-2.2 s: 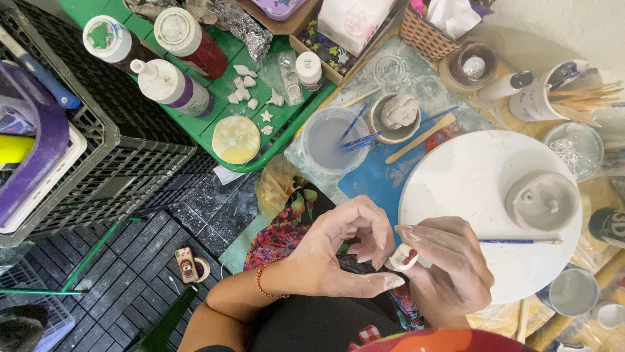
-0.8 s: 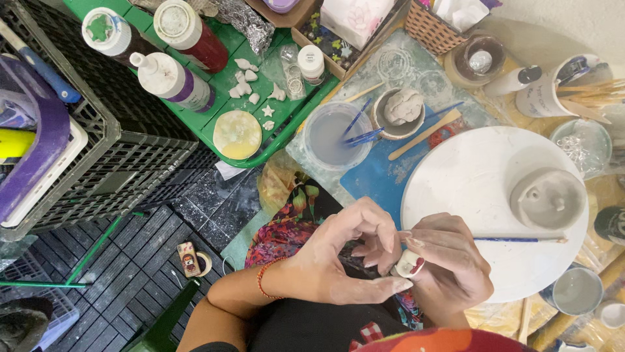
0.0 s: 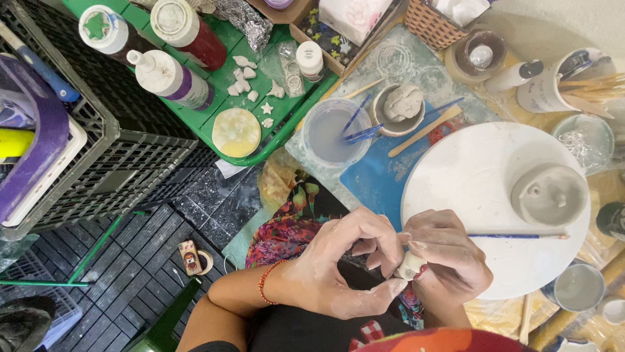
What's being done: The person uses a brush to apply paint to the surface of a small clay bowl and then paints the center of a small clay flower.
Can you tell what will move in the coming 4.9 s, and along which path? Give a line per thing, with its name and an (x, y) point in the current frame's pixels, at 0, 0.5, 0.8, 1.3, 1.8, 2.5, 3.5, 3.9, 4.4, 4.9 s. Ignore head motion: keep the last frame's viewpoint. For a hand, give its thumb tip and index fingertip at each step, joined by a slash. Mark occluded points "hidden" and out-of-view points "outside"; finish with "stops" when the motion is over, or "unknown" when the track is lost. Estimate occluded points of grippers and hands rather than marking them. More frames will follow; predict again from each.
small white clay figure with red detail: (411, 265) (414, 264) (414, 262) (416, 248) (423, 257) (427, 269) (419, 248) (419, 244) stops
left hand: (395, 291)/(385, 257) (400, 290)/(388, 256) (403, 284)/(387, 253) (399, 256)/(397, 226) (410, 276)/(426, 244) (410, 286)/(423, 254) (416, 264)/(425, 250) (411, 258)/(420, 239) (409, 257)/(417, 233) (415, 257)/(419, 242)
right hand: (399, 258)/(415, 243) (392, 259)/(415, 238) (393, 258)/(417, 238) (389, 247)/(426, 229) (408, 248)/(438, 240) (410, 263)/(437, 237) (426, 255)/(447, 247) (425, 255)/(443, 246) (426, 255)/(447, 248) (425, 251)/(443, 245)

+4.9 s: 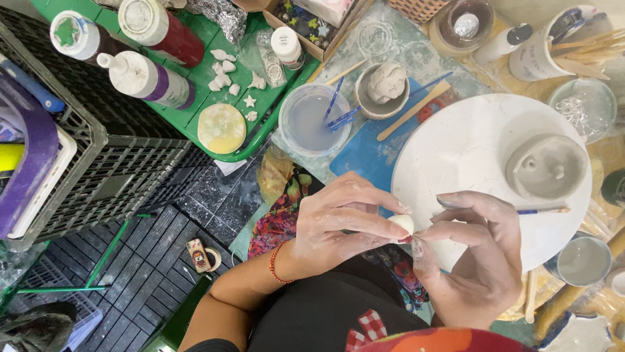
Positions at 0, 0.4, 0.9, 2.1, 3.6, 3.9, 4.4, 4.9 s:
left hand: (400, 244)/(401, 229) (396, 240)/(394, 224) (395, 246)/(401, 214) (395, 245)/(399, 214) (387, 232)/(393, 207) (388, 233)/(394, 208) (387, 242)/(387, 224) (390, 237)/(389, 217)
right hand: (411, 237)/(428, 229) (412, 237)/(428, 228) (421, 239)/(438, 223) (413, 246)/(429, 238) (403, 248)/(421, 241) (411, 247)/(425, 237) (410, 244)/(426, 235) (410, 236)/(426, 238)

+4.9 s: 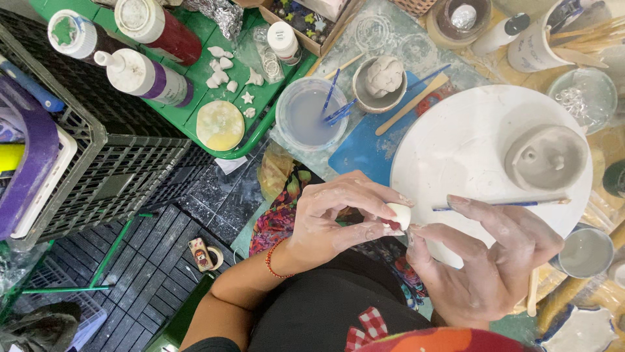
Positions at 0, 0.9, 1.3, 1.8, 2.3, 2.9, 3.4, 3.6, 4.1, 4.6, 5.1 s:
small white clay figure with red detail: (396, 217) (395, 216) (395, 208) (394, 208) (391, 204) (390, 200) (393, 201) (393, 199) (394, 206) (395, 210) (397, 217)
short thin toothpick tool: (410, 228) (408, 227) (409, 218) (411, 213) (409, 209) (408, 207) (406, 205) (407, 205) (409, 208) (409, 215) (411, 220)
left hand: (388, 231)/(387, 211) (386, 229)/(385, 211) (383, 223)/(386, 203) (384, 219)/(391, 197) (379, 208)/(390, 191) (377, 200)/(394, 186) (381, 205)/(395, 187) (383, 205)/(396, 185) (383, 207)/(398, 190) (383, 212)/(399, 197) (385, 218)/(403, 205)
right hand: (408, 230)/(425, 231) (408, 229)/(424, 228) (407, 222)/(424, 221) (408, 218)/(422, 208) (414, 216)/(424, 203) (421, 203)/(430, 194) (404, 212)/(419, 211) (408, 208)/(419, 210) (405, 209)/(422, 206) (404, 225)/(421, 216) (408, 228)/(425, 216)

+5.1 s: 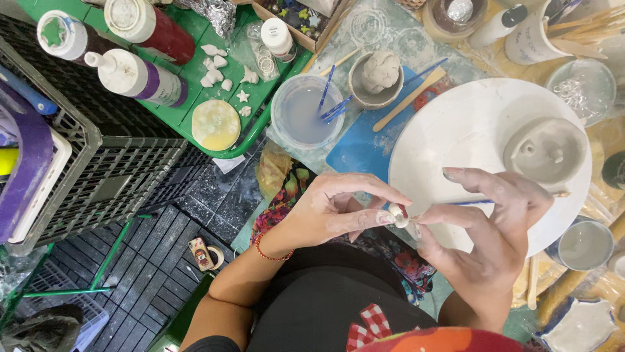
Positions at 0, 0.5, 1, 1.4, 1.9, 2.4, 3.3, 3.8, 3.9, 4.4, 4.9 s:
small white clay figure with red detail: (397, 214) (400, 216) (399, 217) (397, 209) (397, 206) (394, 207) (398, 210) (402, 201) (399, 201) (405, 203) (407, 208)
left hand: (385, 216)/(403, 202) (391, 230)/(406, 204) (388, 236)/(400, 201) (389, 230)/(398, 192) (383, 224)/(401, 188) (383, 208)/(394, 195) (391, 220)/(403, 200) (392, 209)/(404, 191) (388, 210)/(401, 190) (392, 213)/(407, 188) (395, 222)/(402, 202)
right hand: (409, 226)/(426, 214) (411, 225)/(426, 208) (414, 218)/(428, 205) (409, 218)/(426, 205) (423, 203)/(441, 202) (396, 226)/(422, 211) (410, 221)/(423, 210) (408, 224)/(423, 216) (406, 225)/(422, 216) (411, 219)/(434, 208) (413, 215)/(429, 212)

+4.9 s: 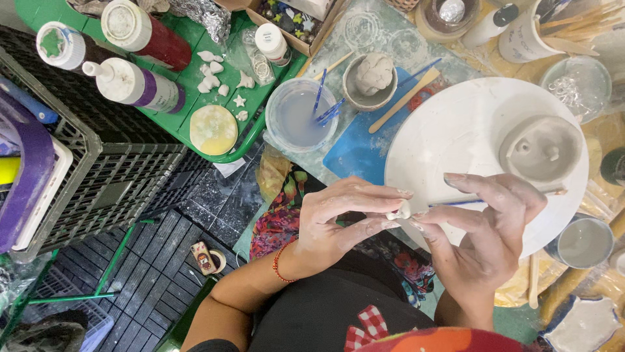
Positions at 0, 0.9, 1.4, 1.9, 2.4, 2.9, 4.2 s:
small white clay figure with red detail: (400, 210) (389, 213) (390, 211) (387, 186) (388, 189) (401, 188) (398, 196)
left hand: (389, 224)/(395, 204) (385, 230)/(396, 201) (389, 230)/(394, 200) (378, 186)/(398, 172) (382, 194)/(394, 176) (390, 196)/(401, 173) (385, 205)/(403, 183)
right hand: (406, 216)/(422, 214) (396, 228)/(416, 225) (398, 236)/(417, 231) (423, 203)/(437, 190) (401, 204)/(409, 194) (423, 201)/(429, 192) (414, 205)/(428, 198)

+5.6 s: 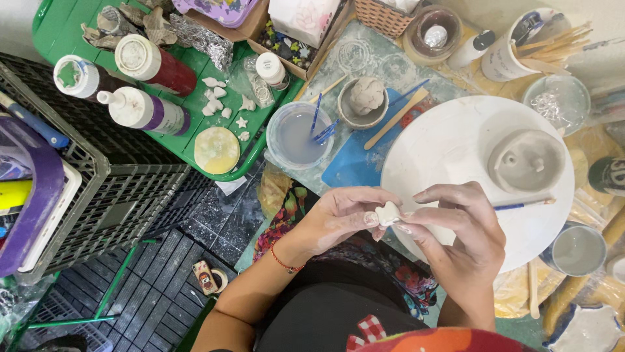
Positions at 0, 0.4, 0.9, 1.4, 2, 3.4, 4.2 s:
left hand: (375, 217)/(395, 202) (374, 218)/(395, 203) (373, 216)/(398, 203) (374, 217)/(394, 200) (383, 232)/(382, 201) (386, 234)/(385, 203) (382, 226)/(377, 196)
right hand: (397, 223)/(415, 211) (397, 225)/(414, 215) (395, 223)/(411, 215) (390, 234)/(406, 225) (404, 229)/(424, 223) (390, 221)/(404, 212) (389, 213)/(397, 203)

